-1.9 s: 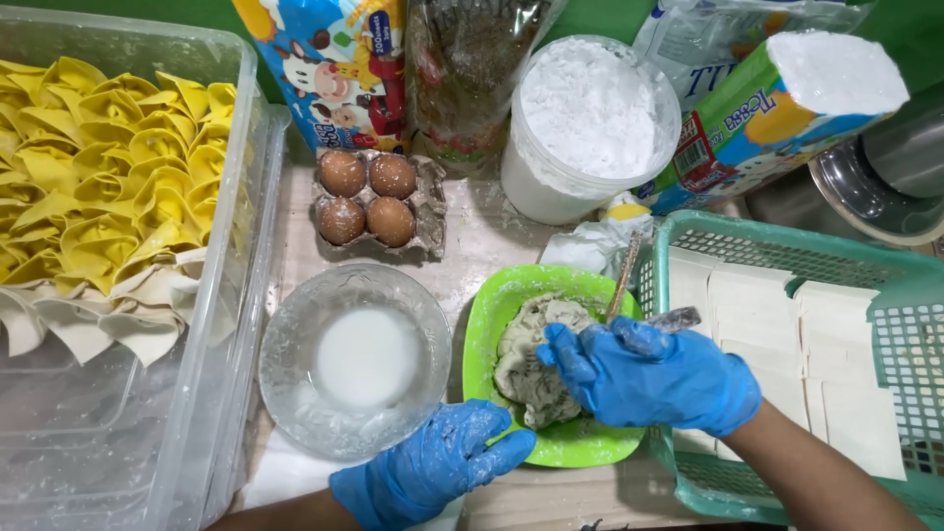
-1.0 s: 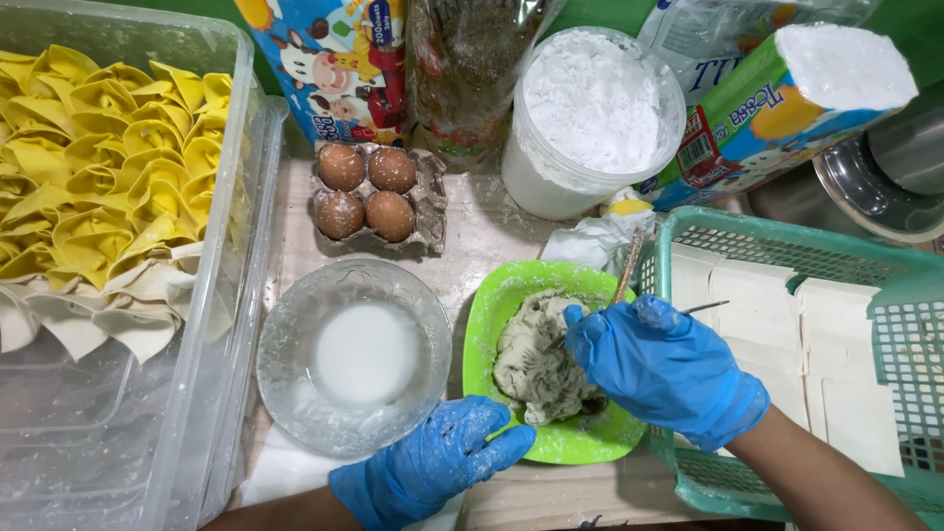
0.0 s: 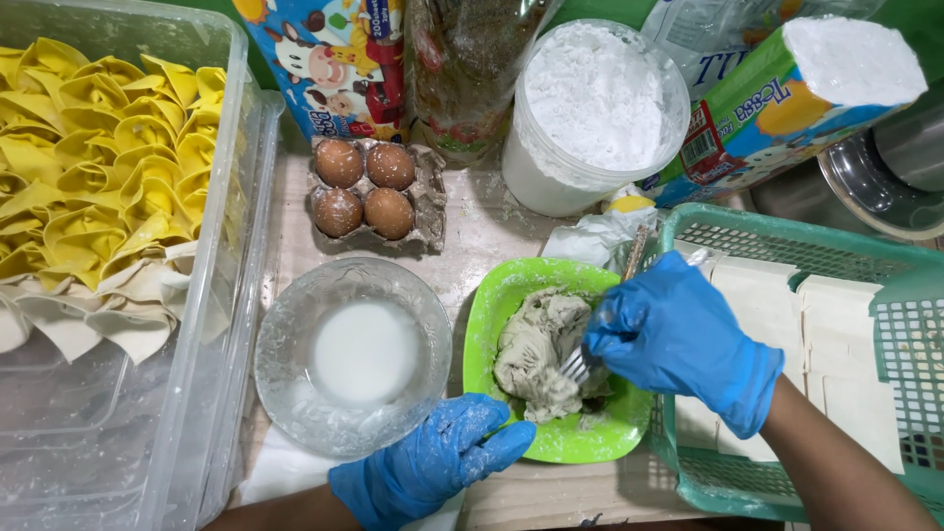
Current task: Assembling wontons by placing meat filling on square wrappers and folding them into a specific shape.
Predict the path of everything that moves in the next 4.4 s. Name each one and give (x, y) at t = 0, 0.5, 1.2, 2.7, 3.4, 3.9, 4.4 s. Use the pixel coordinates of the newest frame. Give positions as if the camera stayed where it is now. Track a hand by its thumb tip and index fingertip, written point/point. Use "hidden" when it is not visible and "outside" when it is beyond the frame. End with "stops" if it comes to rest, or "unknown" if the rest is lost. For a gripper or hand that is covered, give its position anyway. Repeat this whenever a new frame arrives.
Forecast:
metal fork: (619, 319) (635, 318) (665, 298) (630, 317) (634, 308) stops
square white wonton wrapper: (696, 422) (696, 422) (696, 422) (696, 422) (696, 422) (696, 422) (824, 311)
left hand: (515, 447)/(511, 443) (506, 445)/(525, 428) (501, 439)/(525, 428) (508, 468)/(491, 473) (437, 334)/(432, 456) unknown
right hand: (609, 324)/(646, 345) (600, 325)/(652, 338) (654, 294)/(637, 315) (636, 297)/(664, 290) (746, 334)/(704, 336) (749, 377)/(735, 357) (834, 305)/(840, 339)

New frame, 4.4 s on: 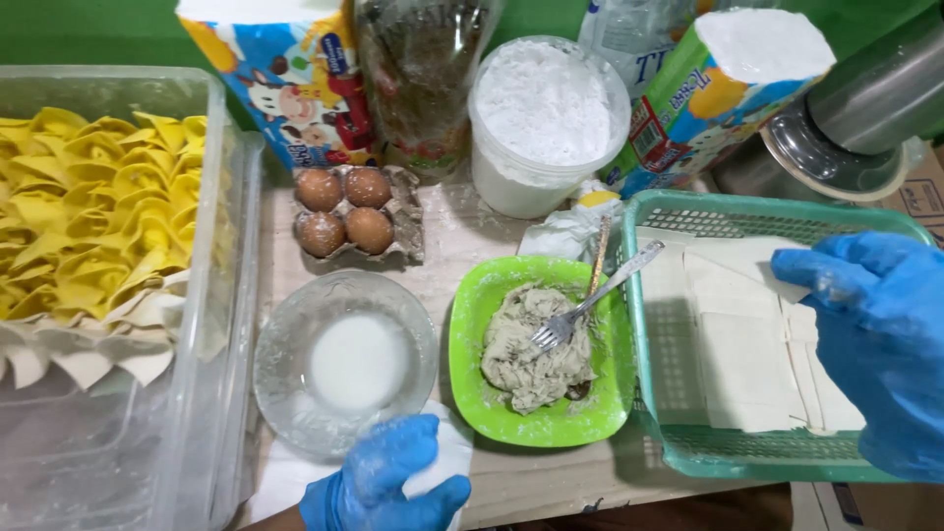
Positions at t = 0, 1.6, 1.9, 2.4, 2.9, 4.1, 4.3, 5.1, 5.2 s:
square white wonton wrapper: (755, 267) (318, 344) (322, 342) (355, 348) (334, 347) (287, 339) (295, 340) (338, 360) (340, 354)
left hand: (463, 484)/(430, 447) (269, 357)/(325, 329) (278, 355)/(322, 336) (360, 387)/(341, 349) (296, 358)/(344, 333) (254, 357)/(299, 317) (247, 358)/(308, 322) (303, 355)/(338, 332) (302, 354)/(333, 333)
right hand: (769, 262)/(780, 293) (362, 374)/(315, 339) (359, 401)/(301, 363) (360, 363)/(316, 318) (370, 336)/(326, 291) (369, 381)/(316, 347) (373, 361)/(323, 321) (369, 349)/(327, 300) (368, 362)/(322, 319)

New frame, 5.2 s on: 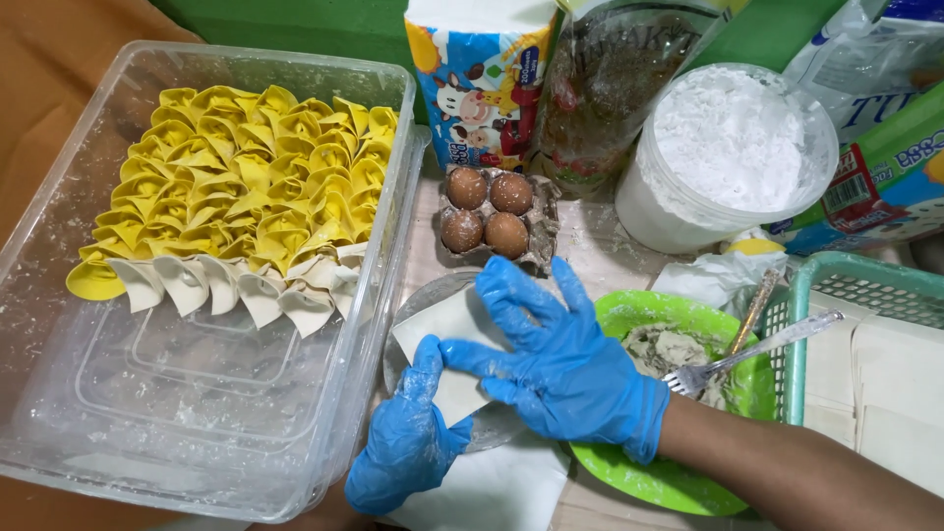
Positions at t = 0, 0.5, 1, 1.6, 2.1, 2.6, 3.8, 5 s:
square white wonton wrapper: (453, 353) (461, 358) (465, 359) (446, 345) (468, 360) (478, 372) (445, 348) (424, 340)
left hand: (429, 348)/(453, 332) (431, 346)/(442, 325) (452, 345)/(447, 326) (427, 329)/(425, 309) (481, 428)/(443, 347) (481, 442)/(457, 370) (418, 341)/(441, 330) (376, 336)/(400, 303)
right hand: (492, 374)/(458, 322) (497, 367)/(461, 318) (496, 357)/(466, 305) (512, 349)/(504, 343) (490, 377)/(453, 329) (497, 359)/(467, 300) (484, 392)/(446, 346) (500, 389)/(453, 347)

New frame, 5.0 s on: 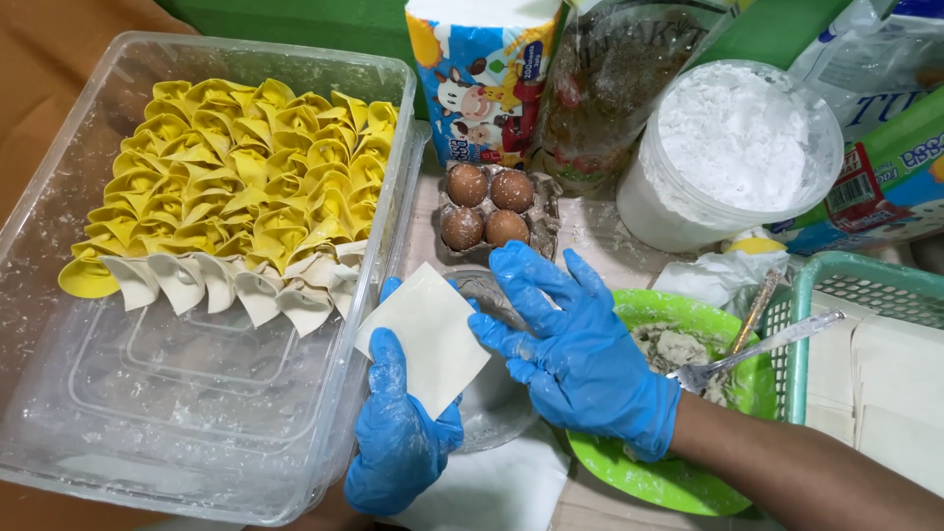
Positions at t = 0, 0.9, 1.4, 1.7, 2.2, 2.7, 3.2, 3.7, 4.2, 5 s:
square white wonton wrapper: (426, 339) (452, 352) (465, 360) (474, 367) (451, 350) (442, 339) (447, 340) (477, 372) (482, 401) (484, 373)
left hand: (378, 336)/(402, 302) (417, 341)/(451, 319) (434, 341)/(478, 320) (446, 346)/(465, 335) (414, 342)/(452, 332) (466, 383)/(438, 336) (464, 376)/(424, 306) (492, 405)/(467, 321) (478, 467)/(507, 421) (482, 442)/(480, 386)
right hand: (504, 390)/(457, 347) (497, 361)/(466, 311) (501, 356)/(472, 304) (496, 356)/(471, 298) (520, 339)/(489, 289) (523, 353)/(502, 315) (528, 340)/(488, 296) (488, 390)/(451, 340) (493, 410)/(446, 362) (484, 372)/(455, 327)

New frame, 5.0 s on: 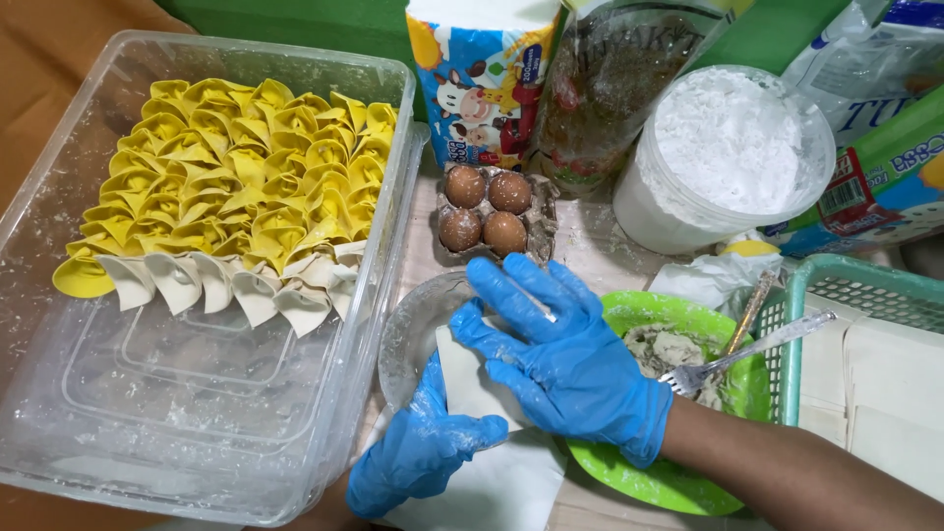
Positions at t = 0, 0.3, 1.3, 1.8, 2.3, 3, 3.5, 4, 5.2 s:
square white wonton wrapper: (481, 373) (457, 366) (424, 342) (422, 340) (427, 344) (456, 359) (468, 373) (469, 388) (471, 372)
left hand: (478, 442)/(477, 387) (437, 367)/(441, 329) (401, 336)/(437, 324) (385, 338)/(432, 325) (399, 339)/(436, 328) (424, 344)/(466, 333) (450, 378)/(463, 339) (420, 414)/(461, 381) (463, 350)/(451, 341)
right hand: (483, 372)/(453, 328) (486, 394)/(438, 363) (500, 376)/(459, 331) (514, 421)/(454, 372) (506, 424)/(448, 384) (493, 376)/(452, 340) (501, 381)/(458, 335) (490, 421)/(439, 365) (508, 335)/(473, 297)

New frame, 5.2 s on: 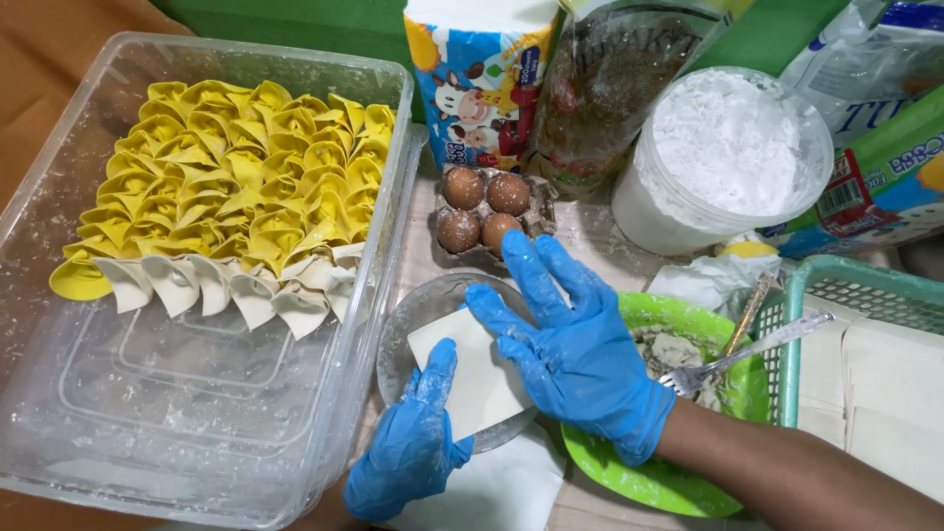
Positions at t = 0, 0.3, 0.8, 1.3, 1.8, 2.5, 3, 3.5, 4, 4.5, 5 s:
metal fork: (742, 353) (742, 353) (742, 353) (742, 353) (742, 353) (756, 350) (765, 363) (580, 337) (579, 331) (588, 330) (588, 350)
square white wonton wrapper: (469, 372) (467, 366) (462, 357) (455, 354) (459, 356) (485, 385) (461, 354) (454, 354) (461, 355) (470, 360) (469, 374)
left hand: (461, 350)/(449, 341) (519, 400)/(467, 292) (479, 357)/(445, 324) (455, 360)/(446, 330) (448, 361)/(442, 329) (474, 436)/(467, 370) (478, 386)/(437, 325) (499, 380)/(440, 291) (475, 426)/(469, 369) (473, 434)/(479, 377) (477, 426)/(471, 361)
right hand: (506, 336)/(471, 297) (495, 382)/(454, 323) (510, 328)/(499, 237) (539, 300)/(519, 257) (540, 287)/(506, 257) (684, 350)/(704, 349) (686, 370)/(690, 367) (529, 344)/(528, 328) (499, 338)/(532, 350) (479, 355)/(545, 345) (481, 355)/(550, 359)

